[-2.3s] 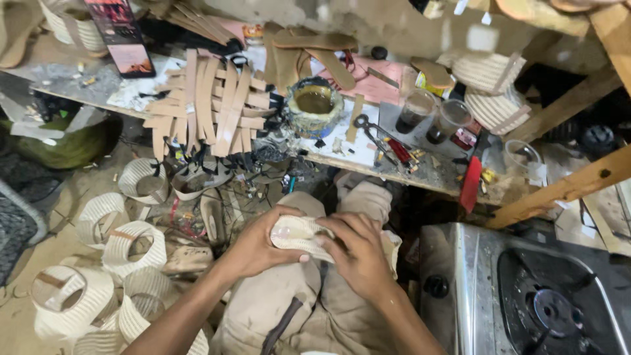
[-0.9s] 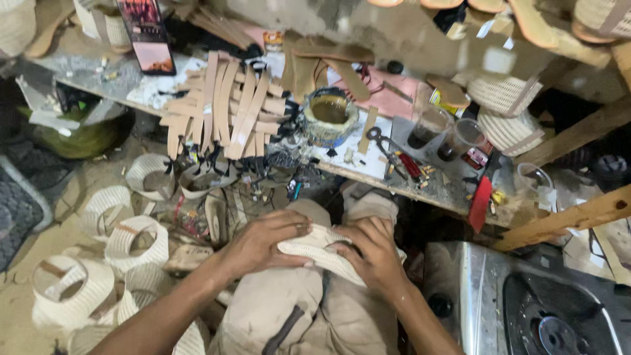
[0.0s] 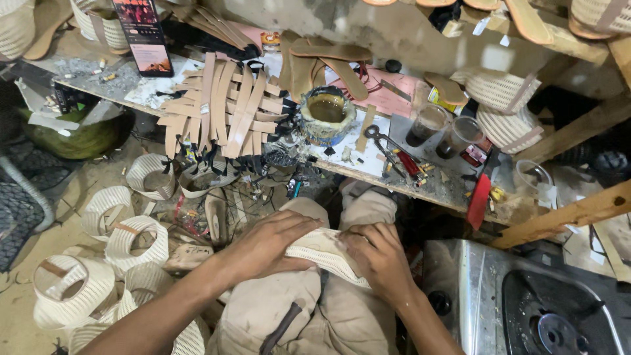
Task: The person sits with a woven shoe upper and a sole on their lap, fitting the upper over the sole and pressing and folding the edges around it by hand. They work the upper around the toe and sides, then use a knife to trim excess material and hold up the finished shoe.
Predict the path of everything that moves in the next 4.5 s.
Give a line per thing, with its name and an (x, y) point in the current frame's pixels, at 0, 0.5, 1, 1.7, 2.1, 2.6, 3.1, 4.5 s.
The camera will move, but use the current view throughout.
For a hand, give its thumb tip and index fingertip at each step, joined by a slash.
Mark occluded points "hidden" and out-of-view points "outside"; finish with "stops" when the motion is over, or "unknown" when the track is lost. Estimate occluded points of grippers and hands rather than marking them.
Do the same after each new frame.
cream woven shoe on a last: (330, 253) (330, 256) (330, 255) (331, 251) (333, 246) (332, 245) (333, 238) (341, 239)
dark metal cobbler's hammer: (281, 328) (281, 328) (281, 328) (281, 328) (281, 328) (281, 328) (281, 328) (325, 244)
left hand: (310, 269)/(322, 223) (307, 273)/(320, 227) (305, 268)/(319, 233) (303, 269)/(308, 230) (303, 263)/(305, 233) (313, 250)/(313, 222) (310, 257)/(315, 215) (307, 257)/(295, 216)
right hand: (349, 251)/(348, 236) (349, 248)/(347, 237) (352, 261)/(340, 244) (322, 274)/(321, 245) (318, 264)/(318, 238) (324, 264)/(341, 216) (329, 261)/(333, 232) (337, 280)/(336, 254)

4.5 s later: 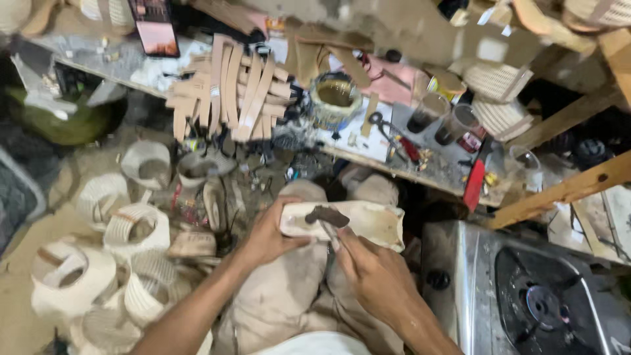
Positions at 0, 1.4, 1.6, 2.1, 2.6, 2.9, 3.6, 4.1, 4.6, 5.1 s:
cream woven shoe on a last: (343, 222) (335, 218) (340, 216) (338, 217) (341, 218) (338, 221) (331, 223) (338, 223) (342, 220) (346, 209)
dark metal cobbler's hammer: (330, 225) (361, 235) (328, 224) (321, 237) (362, 238) (414, 246) (376, 216) (328, 223) (290, 284) hidden
left hand: (311, 239)/(299, 200) (301, 236)/(299, 197) (303, 234)/(303, 193) (301, 235)/(301, 197) (311, 221)/(307, 194) (325, 242)/(320, 198) (306, 238)/(312, 207) (309, 242)/(284, 198) (322, 247)/(331, 195) (306, 179)/(360, 192)
right hand: (342, 258)/(341, 235) (364, 258)/(366, 238) (341, 256)/(339, 237) (330, 262)/(332, 253) (368, 273)/(372, 257) (403, 266)/(410, 237) (376, 248)/(378, 233) (337, 251)/(336, 236) (310, 320)/(308, 292) (332, 282)/(356, 246)

